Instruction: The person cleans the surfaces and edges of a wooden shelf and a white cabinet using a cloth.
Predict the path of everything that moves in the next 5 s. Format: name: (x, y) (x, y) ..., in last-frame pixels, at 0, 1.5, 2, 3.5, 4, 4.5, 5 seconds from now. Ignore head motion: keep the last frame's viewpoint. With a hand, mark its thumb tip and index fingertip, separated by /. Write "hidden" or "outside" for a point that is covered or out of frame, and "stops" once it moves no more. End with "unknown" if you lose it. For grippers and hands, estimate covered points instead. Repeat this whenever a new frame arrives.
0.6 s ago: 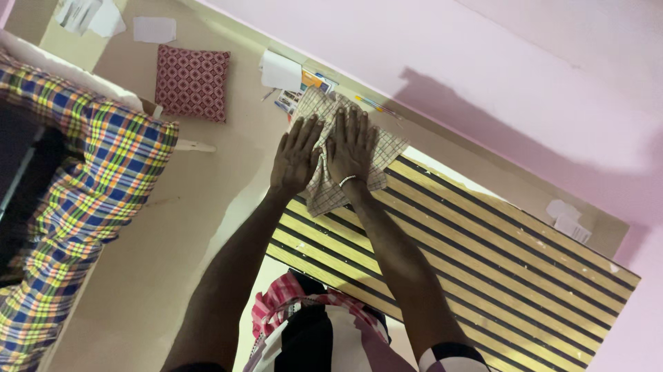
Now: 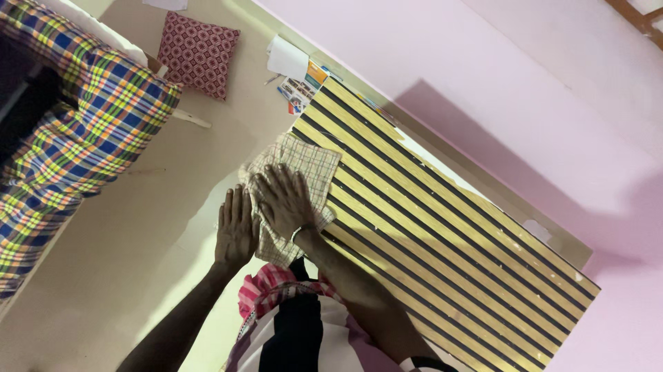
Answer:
beige checked cloth: (290, 194) (355, 213) (322, 181) (349, 103) (322, 152) (317, 165) (306, 205)
left hand: (257, 218)/(244, 191) (336, 232)/(336, 208) (299, 201)/(301, 175) (327, 112)/(332, 96) (305, 183)/(300, 161) (302, 190)/(302, 173) (289, 238)/(281, 221)
right hand: (261, 201)/(259, 172) (349, 230)/(357, 207) (315, 202)/(322, 178) (330, 94)/(338, 70) (291, 154)/(308, 142) (300, 170)/(309, 151) (292, 225)/(298, 207)

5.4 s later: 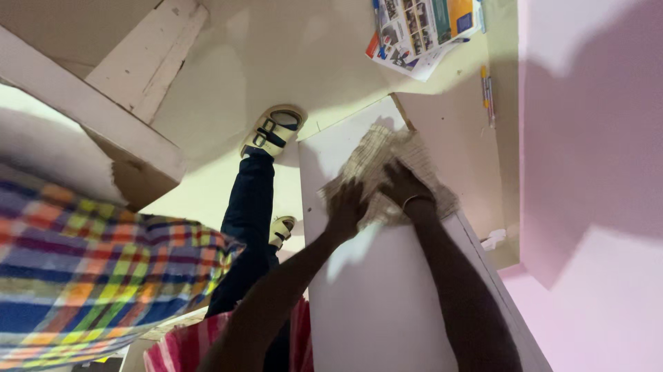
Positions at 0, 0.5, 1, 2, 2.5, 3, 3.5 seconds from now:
beige checked cloth: (387, 174) (347, 168) (443, 159) (596, 183) (598, 216) (577, 253) (582, 270)
left hand: (365, 205)/(359, 182) (337, 201)/(329, 163) (438, 202)/(437, 164) (553, 187)/(600, 174) (552, 222)/(603, 215) (540, 267)/(583, 266) (551, 268)/(586, 268)
right hand: (379, 189)/(385, 166) (331, 180)/(335, 164) (433, 166)/(436, 143) (541, 193)/(575, 190) (566, 217)/(589, 218) (544, 247)/(555, 246) (569, 273)/(581, 275)

